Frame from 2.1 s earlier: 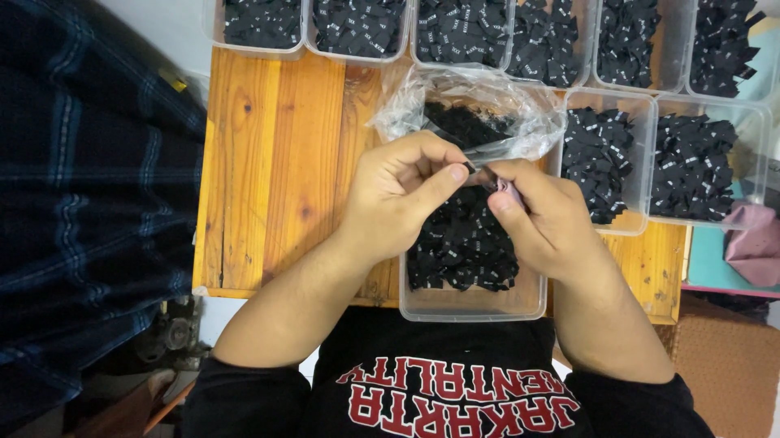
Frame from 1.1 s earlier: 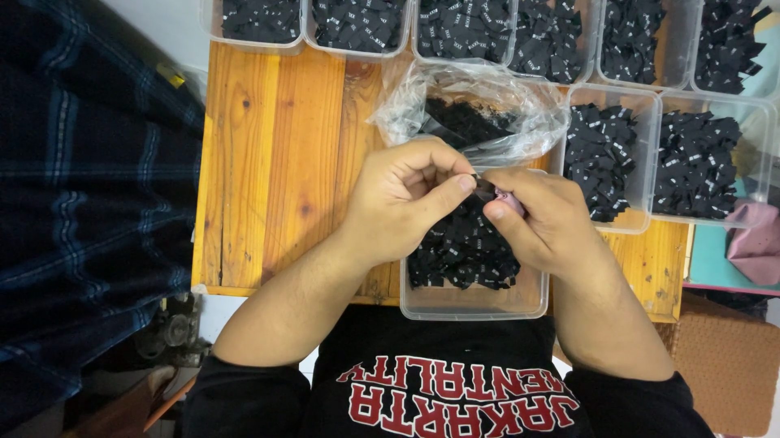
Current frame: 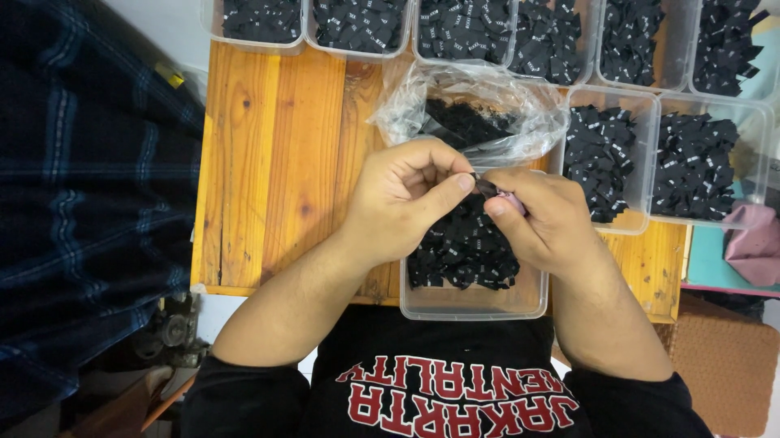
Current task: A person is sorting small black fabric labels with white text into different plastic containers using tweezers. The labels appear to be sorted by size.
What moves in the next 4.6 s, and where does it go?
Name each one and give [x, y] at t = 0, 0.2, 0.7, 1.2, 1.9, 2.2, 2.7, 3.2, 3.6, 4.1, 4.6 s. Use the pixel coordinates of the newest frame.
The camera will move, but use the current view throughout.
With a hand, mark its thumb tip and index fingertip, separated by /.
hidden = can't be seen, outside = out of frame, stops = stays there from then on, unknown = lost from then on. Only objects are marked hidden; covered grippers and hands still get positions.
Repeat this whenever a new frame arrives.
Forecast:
thread snips with pink grip: [503, 196] [504, 194] [501, 185] [502, 187] [501, 187] [501, 185] [539, 166] [543, 174] [562, 158] [580, 83] [550, 21]
small black fabric label: [475, 178] [475, 176] [472, 167] [477, 173] [477, 173] [476, 169] [476, 158] [492, 179] [515, 164] hidden hidden
left hand: [469, 173]/[477, 172] [470, 171]/[478, 171] [466, 165]/[469, 155] [474, 171]/[478, 160] [474, 171]/[477, 161] [471, 170]/[477, 160] [468, 165]/[473, 151] [490, 186]/[492, 162] [460, 155]/[471, 174] [492, 188]/[494, 181] [495, 186]/[498, 181]
right hand: [492, 193]/[478, 191] [492, 189]/[478, 187] [496, 182]/[476, 181] [495, 181]/[476, 182] [494, 180]/[473, 179] [494, 178]/[475, 177] [523, 170]/[502, 160] [503, 174]/[503, 172] [520, 162]/[519, 163] [540, 82]/[541, 96] [534, 25]/[561, 50]

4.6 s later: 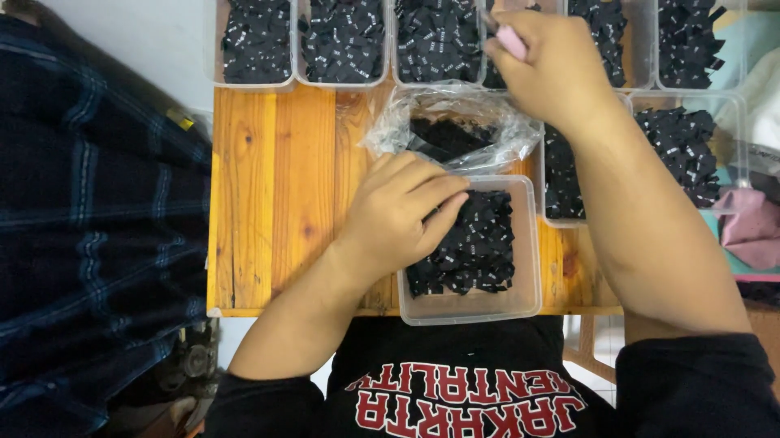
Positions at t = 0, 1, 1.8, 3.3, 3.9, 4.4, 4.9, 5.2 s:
thread snips with pink grip: [507, 39] [637, 249] [543, 202] [527, 193] [525, 194] [528, 194] [515, 212] [512, 214]
left hand: [464, 192]/[466, 187] [431, 220]/[440, 232] [459, 196]/[459, 187] [455, 185]/[458, 180] [477, 198]/[475, 181] [471, 198]/[469, 183] [468, 190]/[448, 159] [454, 191]/[439, 161]
right hand: [494, 44]/[521, 64] [603, 235]/[583, 209] [488, 211]/[490, 194] [475, 197]/[482, 193] [476, 198]/[482, 197] [476, 197]/[479, 190] [463, 195]/[469, 193] [462, 198]/[466, 193]

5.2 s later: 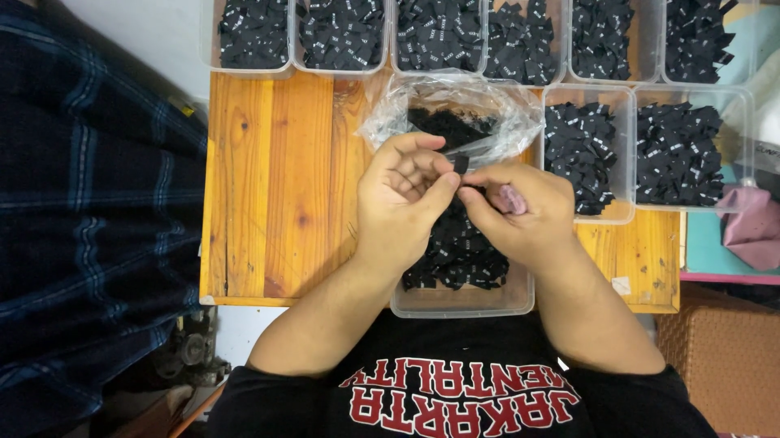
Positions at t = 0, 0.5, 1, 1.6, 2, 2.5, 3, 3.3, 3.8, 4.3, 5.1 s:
thread snips with pink grip: [512, 198] [532, 182] [538, 179] [533, 177] [531, 183] [517, 169] [500, 182] stops
small black fabric label: [461, 164] [476, 188] [483, 184] [481, 180] [480, 178] [470, 169] [456, 164] stops
left hand: [454, 173]/[439, 142] [471, 195]/[469, 160] [481, 186]/[480, 175] [479, 183]/[480, 166] [478, 180]/[480, 166] [468, 175]/[469, 163] [450, 167]/[451, 157] [452, 167]/[453, 157] [454, 169]/[456, 158] [454, 169]/[457, 160] [452, 166]/[451, 156]
right hand: [462, 182]/[466, 176] [478, 184]/[484, 179] [483, 181]/[488, 174] [483, 178]/[486, 172] [481, 176]/[487, 170] [526, 177]/[496, 144] [483, 185]/[485, 161] [483, 183]/[481, 164] stops

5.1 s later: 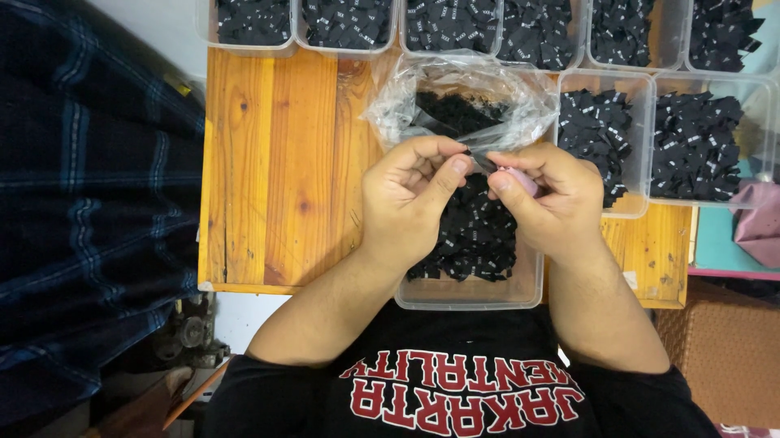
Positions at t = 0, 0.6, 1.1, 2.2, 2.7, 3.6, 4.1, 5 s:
thread snips with pink grip: [509, 175] [509, 177] [508, 177] [523, 167] [539, 166] [526, 178] [535, 171] [506, 171]
small black fabric label: [468, 153] [470, 157] [469, 156] [472, 158] [472, 165] [482, 171] [488, 165] [465, 147]
left hand: [463, 155]/[462, 144] [464, 159]/[465, 148] [463, 159]/[464, 147] [459, 159]/[471, 138] [466, 163]/[485, 144] [476, 165]/[475, 150] [486, 165]/[489, 149] [460, 144]/[465, 136]
right hand: [492, 172]/[492, 157] [490, 173]/[491, 159] [491, 172]/[490, 158] [500, 163]/[503, 138] [504, 159]/[505, 146] [486, 175]/[490, 168] [492, 169]/[496, 163] [494, 169]/[477, 146]

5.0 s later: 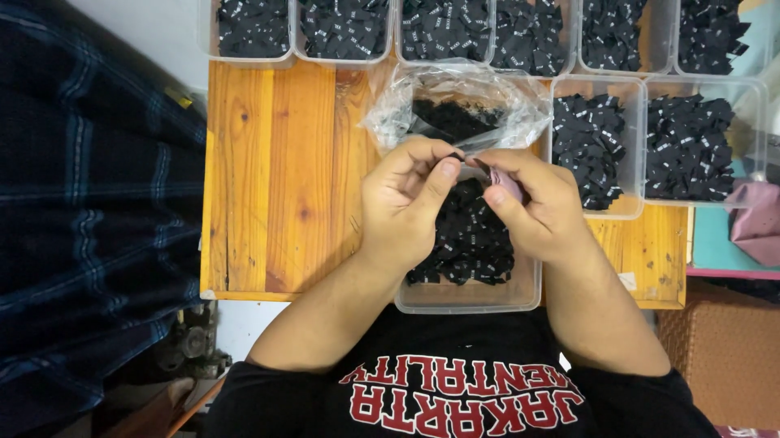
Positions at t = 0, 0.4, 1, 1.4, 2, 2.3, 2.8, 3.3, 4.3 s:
small black fabric label: [459, 158] [465, 170] stops
left hand: [454, 155]/[459, 148] [462, 169]/[465, 159] stops
right hand: [488, 178]/[472, 156] [482, 191]/[473, 168] [483, 194]/[476, 173] [486, 194]/[476, 173] [487, 184]/[475, 173] stops

